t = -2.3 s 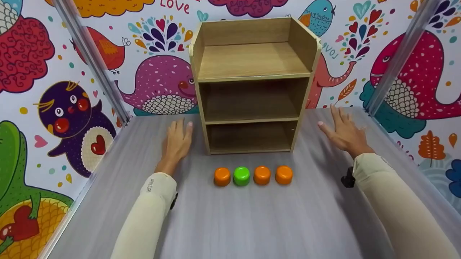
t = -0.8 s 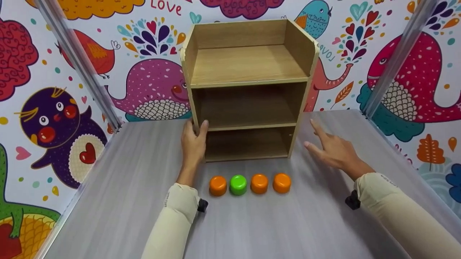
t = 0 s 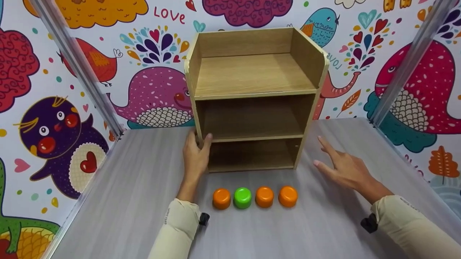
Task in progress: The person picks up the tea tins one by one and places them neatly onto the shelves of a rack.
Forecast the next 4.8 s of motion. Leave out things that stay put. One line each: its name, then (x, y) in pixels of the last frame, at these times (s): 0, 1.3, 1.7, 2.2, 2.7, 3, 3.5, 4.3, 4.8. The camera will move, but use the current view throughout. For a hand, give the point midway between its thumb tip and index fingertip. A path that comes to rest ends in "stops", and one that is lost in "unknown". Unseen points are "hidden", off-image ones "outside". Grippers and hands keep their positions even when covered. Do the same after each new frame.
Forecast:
orange tea tin: (288, 196) (288, 196) (288, 196) (288, 196) (288, 190) (288, 189) (287, 187) (284, 184) (286, 182)
right hand: (317, 155) (287, 195) (284, 198) (285, 199) (286, 194) (285, 193) (286, 191) (281, 188) (282, 185)

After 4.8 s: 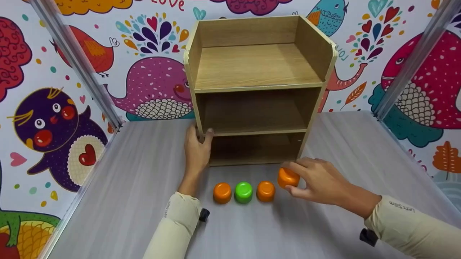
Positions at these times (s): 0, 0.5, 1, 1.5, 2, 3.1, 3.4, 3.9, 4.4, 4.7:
orange tea tin: (288, 178) (291, 175) (292, 169) (295, 161) (299, 150) (306, 123) (310, 114) (313, 103) (310, 93) (310, 87)
right hand: (284, 181) (286, 178) (287, 172) (290, 165) (293, 154) (299, 125) (304, 115) (306, 103) (304, 94) (304, 86)

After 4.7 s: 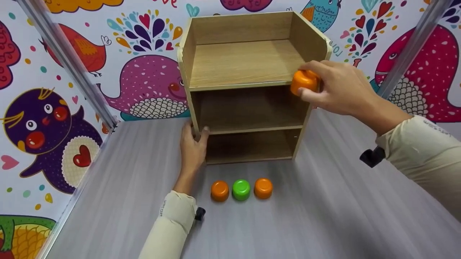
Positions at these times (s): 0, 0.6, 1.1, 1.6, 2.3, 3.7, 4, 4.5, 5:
orange tea tin: (305, 83) (299, 77) (301, 74) (300, 72) (296, 69) stops
right hand: (299, 83) (295, 77) (298, 74) (295, 72) (294, 67) (299, 68) (301, 77) (294, 107) (284, 132)

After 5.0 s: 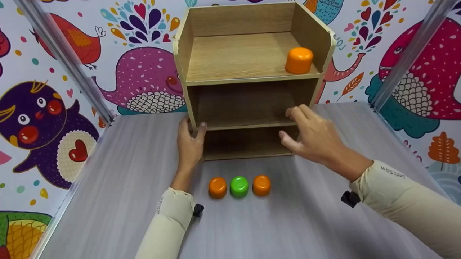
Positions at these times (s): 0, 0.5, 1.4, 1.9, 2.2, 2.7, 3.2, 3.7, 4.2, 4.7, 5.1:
right hand: (284, 129) (274, 146) (264, 169) (261, 180) (260, 182) (259, 185) stops

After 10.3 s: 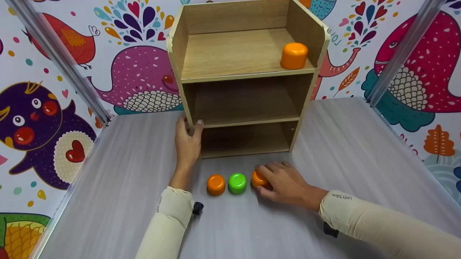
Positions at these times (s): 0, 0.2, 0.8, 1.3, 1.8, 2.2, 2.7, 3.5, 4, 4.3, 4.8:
orange tea tin: (261, 179) (261, 178) (260, 177) (262, 174) (264, 163) (271, 150) (278, 137) (281, 123) (282, 117) (282, 113) (283, 109)
right hand: (257, 182) (257, 182) (258, 181) (260, 179) (261, 166) (267, 152) (273, 138) (275, 126) (277, 119) (277, 116) (277, 111)

